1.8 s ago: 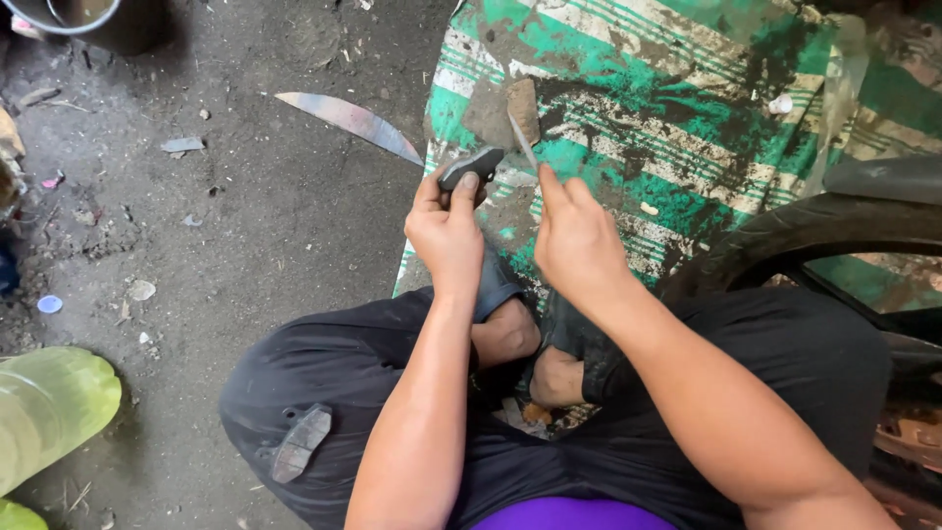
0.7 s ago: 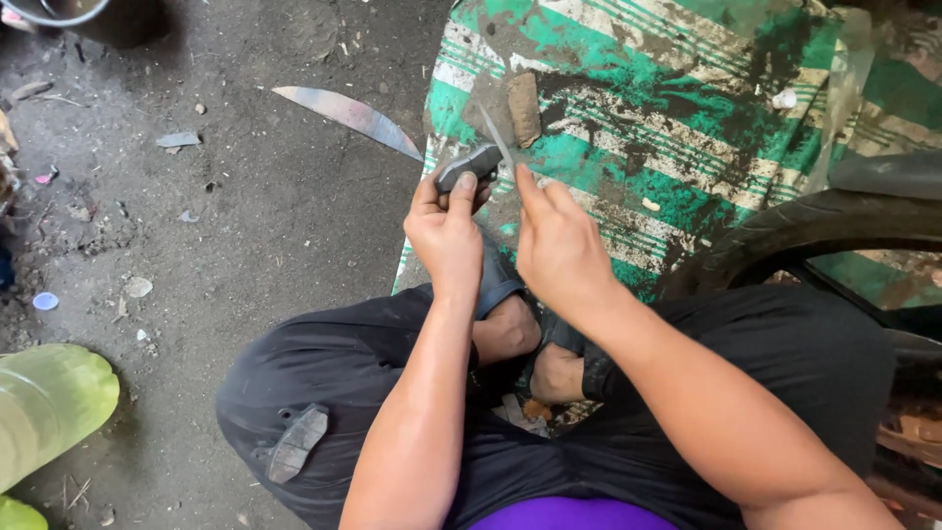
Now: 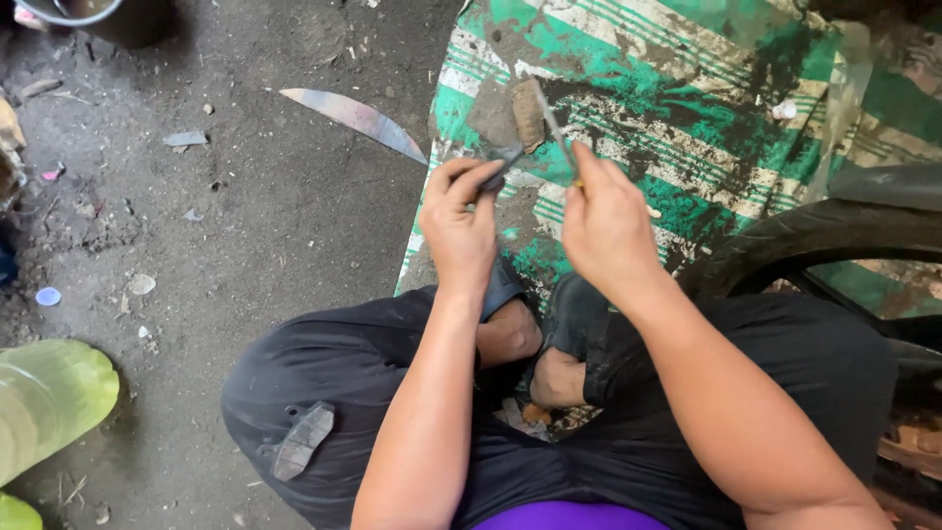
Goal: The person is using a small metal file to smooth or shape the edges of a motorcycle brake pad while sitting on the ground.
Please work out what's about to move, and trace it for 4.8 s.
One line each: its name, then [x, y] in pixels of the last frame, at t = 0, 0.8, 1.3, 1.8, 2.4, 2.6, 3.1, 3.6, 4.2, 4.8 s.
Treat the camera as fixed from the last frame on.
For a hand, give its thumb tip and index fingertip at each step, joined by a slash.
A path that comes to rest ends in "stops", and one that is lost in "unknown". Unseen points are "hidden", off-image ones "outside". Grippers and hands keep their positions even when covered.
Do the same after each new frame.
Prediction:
dark gray brake pad: [499, 169] [511, 160] [508, 173] [536, 171] [545, 202] [547, 195] [551, 179] [547, 174] [536, 173] [494, 173]
small metal file with yellow-black handle: [558, 135] [557, 162] [612, 105] [571, 129] [552, 145] [563, 143] [589, 142] [582, 142] [568, 142] [563, 143]
left hand: [494, 177]/[499, 163] [499, 177]/[514, 187] [513, 190]/[490, 175] [501, 176]/[495, 148] [519, 178]/[519, 153] [508, 173]/[508, 154] [541, 197]/[536, 175] [532, 195]/[527, 173] [529, 183]/[524, 171] [491, 173]/[470, 150]
right hand: [585, 188]/[576, 145] [574, 206]/[566, 161] [611, 155]/[605, 145] [563, 184]/[567, 172] [549, 186]/[551, 185] [551, 179]/[559, 184] [572, 157]/[593, 182] [579, 155]/[582, 179] [568, 165]/[570, 184] [576, 178]/[562, 159]

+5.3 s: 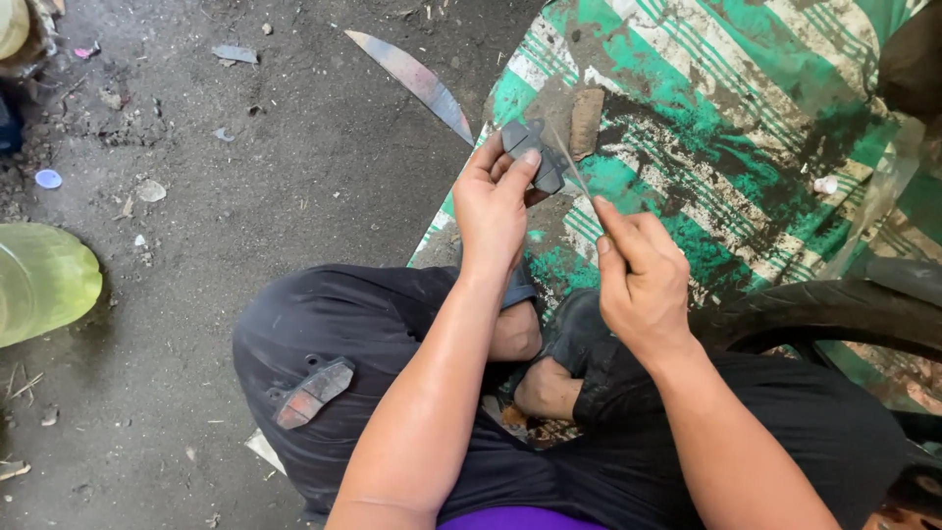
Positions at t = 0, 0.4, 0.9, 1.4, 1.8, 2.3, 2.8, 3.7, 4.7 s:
dark gray brake pad: [533, 156] [536, 156] [538, 160] [547, 170] [552, 169] [547, 160] [544, 160] [557, 176] [561, 174]
small metal file with yellow-black handle: [578, 178] [575, 192] [574, 195] [561, 171] [564, 166] [581, 197] [580, 197] [564, 164] [569, 166]
left hand: [530, 157]/[513, 133] [529, 159]/[513, 133] [534, 162]/[518, 137] [543, 171]/[528, 148] [548, 170]/[534, 146] [543, 161]/[528, 136] [542, 160]/[522, 133] [558, 175]/[544, 149] [561, 173]/[548, 147]
right hand: [606, 238]/[594, 201] [601, 244]/[589, 208] [594, 252]/[585, 216] [584, 226]/[572, 193] [588, 218]/[574, 189] [607, 250]/[595, 217] [605, 249]/[592, 217] [590, 211]/[575, 183] [597, 217]/[582, 190]

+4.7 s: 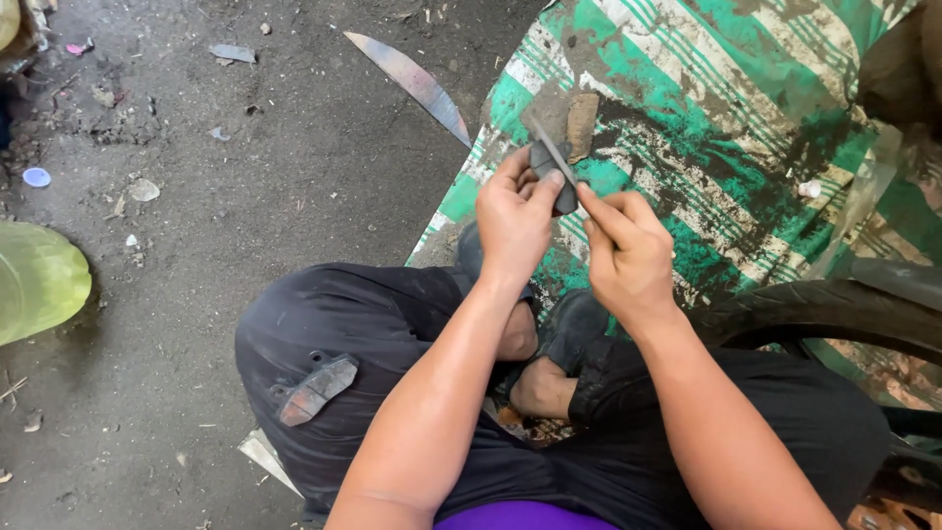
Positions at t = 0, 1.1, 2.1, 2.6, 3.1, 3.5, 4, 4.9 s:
dark gray brake pad: [553, 177] [549, 173] [538, 167] [552, 171] [552, 169] [537, 164] [530, 165] [540, 168]
small metal file with yellow-black handle: [564, 168] [565, 172] [574, 192] [612, 158] [574, 169] [563, 172] [567, 187] [577, 196]
left hand: [554, 175]/[541, 150] [544, 172]/[533, 148] [533, 164]/[521, 141] [549, 172]/[535, 145] [547, 168]/[534, 145] [533, 161]/[517, 139] [528, 162]/[513, 143] [538, 168]/[525, 143]
right hand: [591, 218]/[577, 191] [592, 224]/[579, 197] [598, 241]/[585, 213] [632, 212]/[621, 170] [598, 216]/[586, 184] [591, 222]/[576, 194] [593, 239]/[581, 213] [604, 244]/[592, 219]

